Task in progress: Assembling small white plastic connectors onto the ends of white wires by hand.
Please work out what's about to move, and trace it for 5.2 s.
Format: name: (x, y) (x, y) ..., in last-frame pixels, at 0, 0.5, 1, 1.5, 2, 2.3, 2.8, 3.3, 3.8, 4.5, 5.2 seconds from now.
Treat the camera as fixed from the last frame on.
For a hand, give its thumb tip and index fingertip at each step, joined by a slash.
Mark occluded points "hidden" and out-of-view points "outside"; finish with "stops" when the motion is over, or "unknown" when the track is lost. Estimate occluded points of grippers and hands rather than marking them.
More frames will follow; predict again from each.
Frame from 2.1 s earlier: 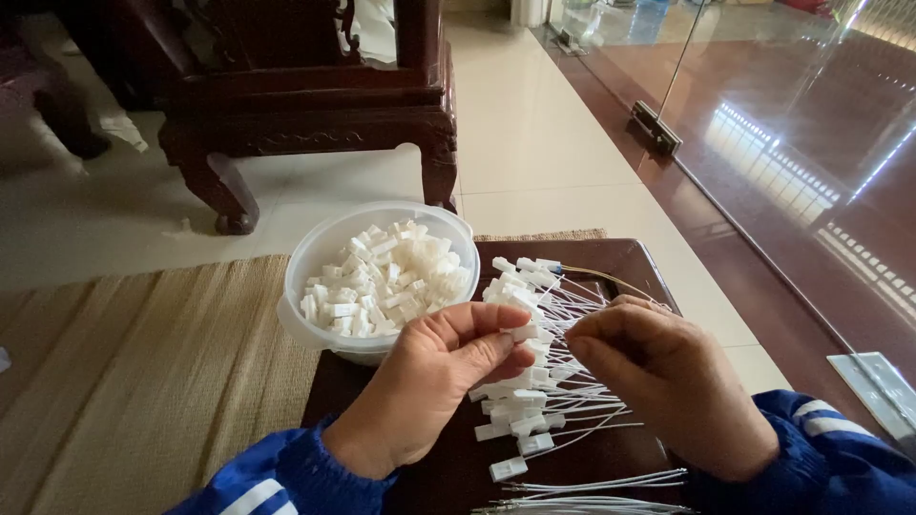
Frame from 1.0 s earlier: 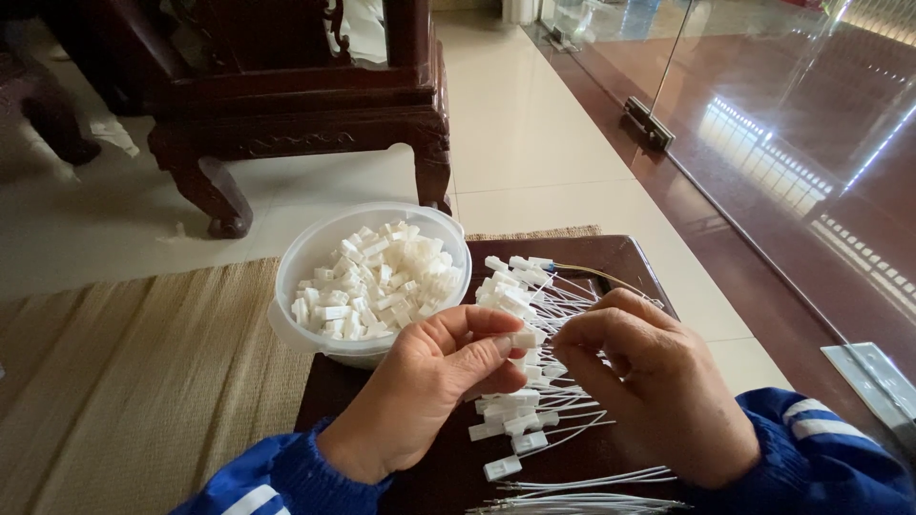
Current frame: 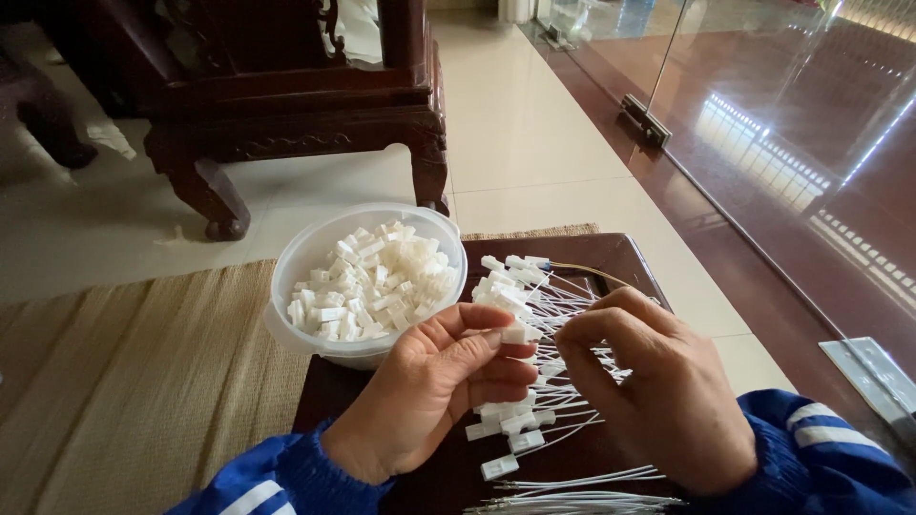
small white plastic connector: (512, 333) (511, 332) (517, 338) (525, 344) (524, 343) (525, 343) (529, 346) (504, 346) hidden hidden hidden
thin white wire with metal tip: (544, 336) (545, 335) (547, 339) (547, 345) (545, 345) (546, 344) (549, 347) (524, 347) hidden hidden hidden
small white plastic connector: hidden hidden hidden hidden hidden hidden hidden hidden hidden (338, 320) (434, 316)
left hand: (494, 335)/(511, 321) (493, 334)/(508, 321) (500, 337)/(512, 323) (508, 344)/(519, 333) (507, 345)/(518, 330) (510, 347)/(519, 330) (515, 351)/(521, 336) (337, 280)/(340, 250) (328, 315)/(322, 326) (323, 316)/(320, 346) (399, 252)/(411, 244)
right hand: (563, 344)/(562, 345) (567, 340)/(564, 343) (563, 342)/(562, 341) (555, 348)/(552, 345) (553, 350)/(557, 352) (554, 349)/(558, 353) (555, 352)/(556, 351) (529, 354)/(530, 350) (538, 471)/(560, 448) (556, 493)/(580, 495) (539, 384)/(524, 378)

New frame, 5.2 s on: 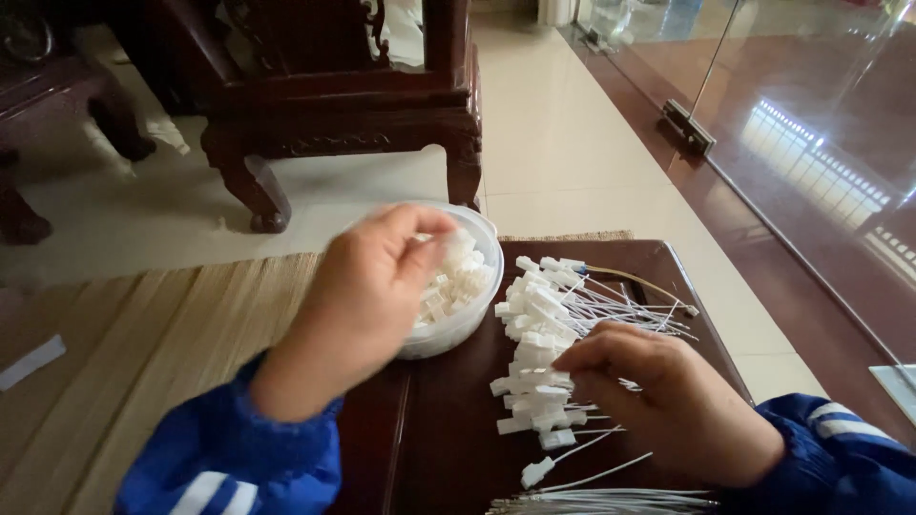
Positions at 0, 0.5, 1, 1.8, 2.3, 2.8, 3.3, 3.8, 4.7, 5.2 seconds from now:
small white plastic connector: (473, 307) (554, 307) (552, 324) (559, 331) (564, 331) (562, 330) (566, 336) (559, 325) hidden hidden
thin white wire with metal tip: (541, 369) (597, 320) (595, 324) (587, 332) (586, 334) (586, 333) (586, 339) (582, 328) hidden hidden
left hand: (445, 243)/(455, 237) (560, 321)/(565, 303) (556, 337)/(568, 316) (560, 344)/(570, 319) (564, 344)/(568, 320) (562, 343)/(569, 319) (569, 349)/(573, 326) (527, 306)/(524, 240) (441, 311)/(447, 288) (429, 297)/(437, 301)
right hand: (573, 377)/(558, 371) (611, 336)/(603, 321) (611, 333)/(612, 329) (593, 341)/(601, 337) (598, 339)/(597, 335) (597, 341)/(602, 337) (596, 343)/(598, 346) (587, 338)/(588, 330) (576, 504)/(595, 487) (586, 506)/(600, 494)

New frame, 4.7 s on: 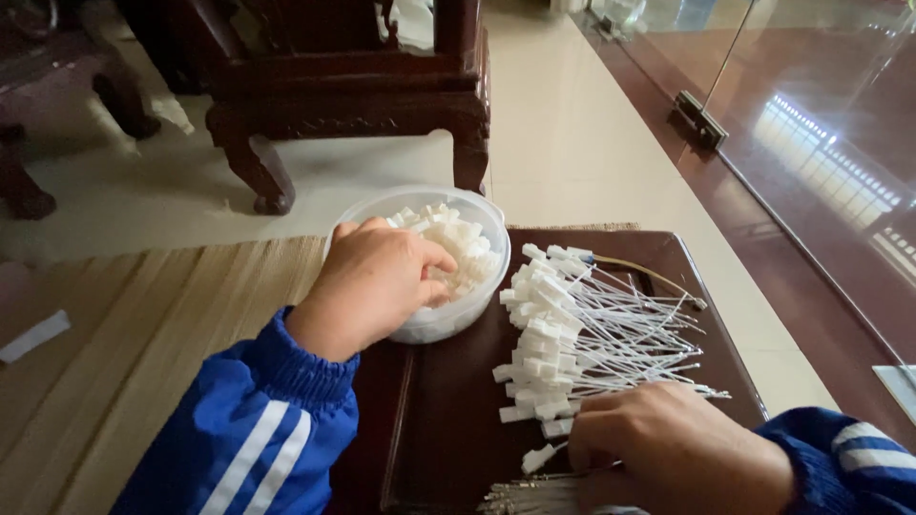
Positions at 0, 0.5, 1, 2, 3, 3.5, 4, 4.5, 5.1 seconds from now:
thin white wire with metal tip: hidden hidden (553, 450) (608, 317) (599, 317) (599, 317) (598, 326) stops
left hand: (447, 297)/(454, 274) (434, 282)/(442, 287) (447, 252)/(460, 237) (555, 316)/(573, 295) (552, 312)/(567, 295) (551, 314)/(569, 296) (563, 323)/(575, 301) (571, 333)/(563, 285) (572, 333)/(554, 296)
right hand: (578, 494)/(597, 477) (588, 496)/(603, 485) (564, 458)/(588, 458) (616, 326)/(615, 325) (611, 330)/(607, 324) (611, 331)/(607, 326) (607, 333)/(607, 334) (611, 330)/(621, 330) (608, 336)/(612, 331)

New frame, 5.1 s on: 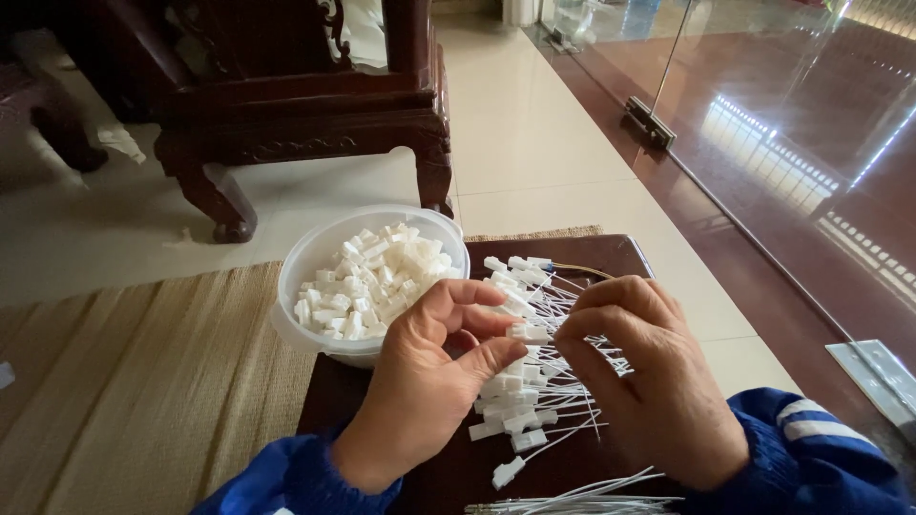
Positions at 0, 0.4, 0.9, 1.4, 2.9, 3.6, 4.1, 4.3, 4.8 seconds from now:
small white plastic connector: hidden hidden hidden hidden hidden hidden (460, 267) (529, 336) (509, 325)
left hand: (524, 346)/(504, 311) (528, 347)/(508, 316) (504, 318)/(505, 297) (477, 303)/(480, 287) (417, 272)/(421, 277) (376, 284)/(401, 307) (463, 283)/(472, 270) (529, 354)/(531, 328) (511, 339)/(522, 307)
right hand: (558, 346)/(562, 340) (558, 342)/(561, 339) (561, 324)/(566, 325) (553, 322)/(570, 328) (567, 323)/(566, 320) (558, 331)/(558, 329) (575, 321)/(569, 321) (576, 327)/(574, 325) (560, 334)/(561, 332)

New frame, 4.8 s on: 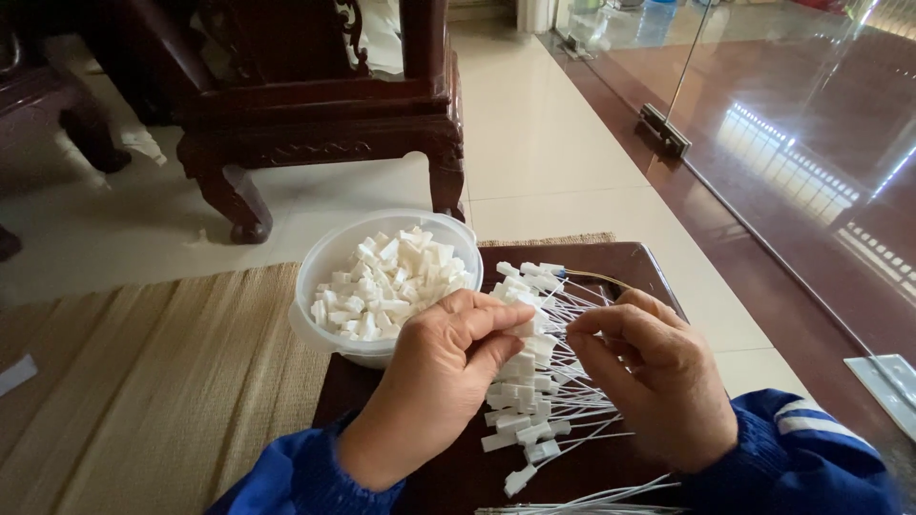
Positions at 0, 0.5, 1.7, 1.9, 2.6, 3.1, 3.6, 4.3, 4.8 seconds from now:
small white plastic connector: (522, 328) (525, 334) (535, 344) (535, 347) (542, 345) (541, 346) hidden hidden hidden
thin white wire with metal tip: (560, 330) (554, 337) (551, 349) (551, 349) (555, 349) (552, 349) hidden hidden hidden
thin white wire with metal tip: hidden hidden hidden hidden hidden hidden hidden (529, 454) (533, 364)
left hand: (524, 341)/(536, 310) (525, 346)/(539, 316) (529, 352)/(545, 327) (536, 358)/(552, 330) (535, 356)/(548, 331) (531, 352)/(544, 333) (506, 352)/(521, 334) (441, 279)/(455, 267) (394, 284)/(447, 270)
right hand: (573, 337)/(574, 336) (568, 343)/(570, 341) (559, 353)/(562, 346) (557, 355)/(563, 350) (564, 345)/(569, 350) (559, 346)/(566, 353) (550, 504)/(563, 493) (545, 462)/(571, 466) (558, 372)/(543, 357)

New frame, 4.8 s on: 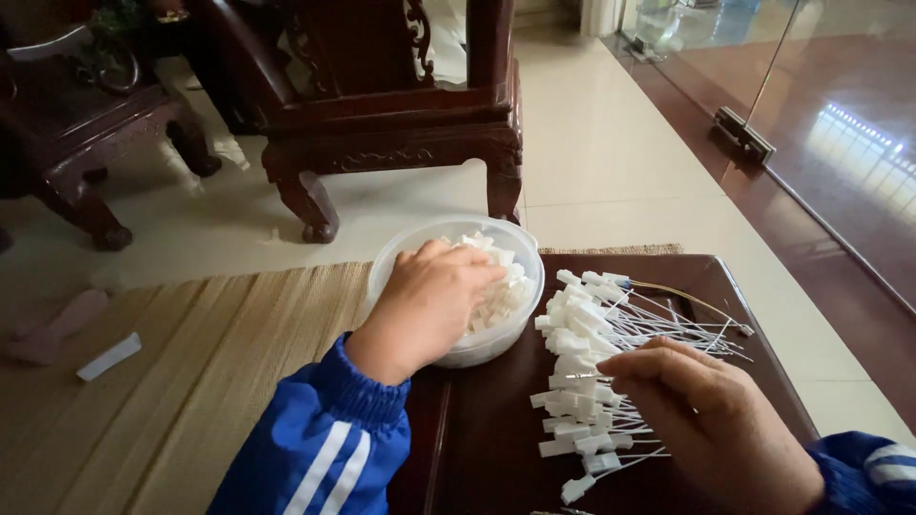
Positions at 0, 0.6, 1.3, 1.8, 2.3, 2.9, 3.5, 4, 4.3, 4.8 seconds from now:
small white plastic connector: hidden hidden (589, 339) (588, 336) (590, 338) (595, 339) (602, 342) (599, 342) (604, 348) (606, 350)
thin white wire with metal tip: (593, 376) (601, 379) (627, 343) (630, 345) (628, 348) (627, 349) (625, 350) (624, 351) (625, 357) (625, 358)
left hand: (454, 287)/(506, 276) (460, 298)/(452, 306) (586, 333)/(591, 323) (580, 328)/(578, 324) (580, 334)/(577, 328) (582, 334)/(580, 327) (587, 340)/(583, 333) (583, 336)/(579, 331) (592, 346)/(585, 339) (596, 351)/(584, 342)
right hand: (618, 386)/(603, 370) (619, 390)/(613, 377) (638, 356)/(636, 350) (641, 353)/(638, 358) (641, 349)/(640, 363) (640, 353)/(644, 366) (639, 356)/(636, 358) (636, 358)/(641, 360) (633, 364)/(638, 363) (633, 363)/(640, 368)

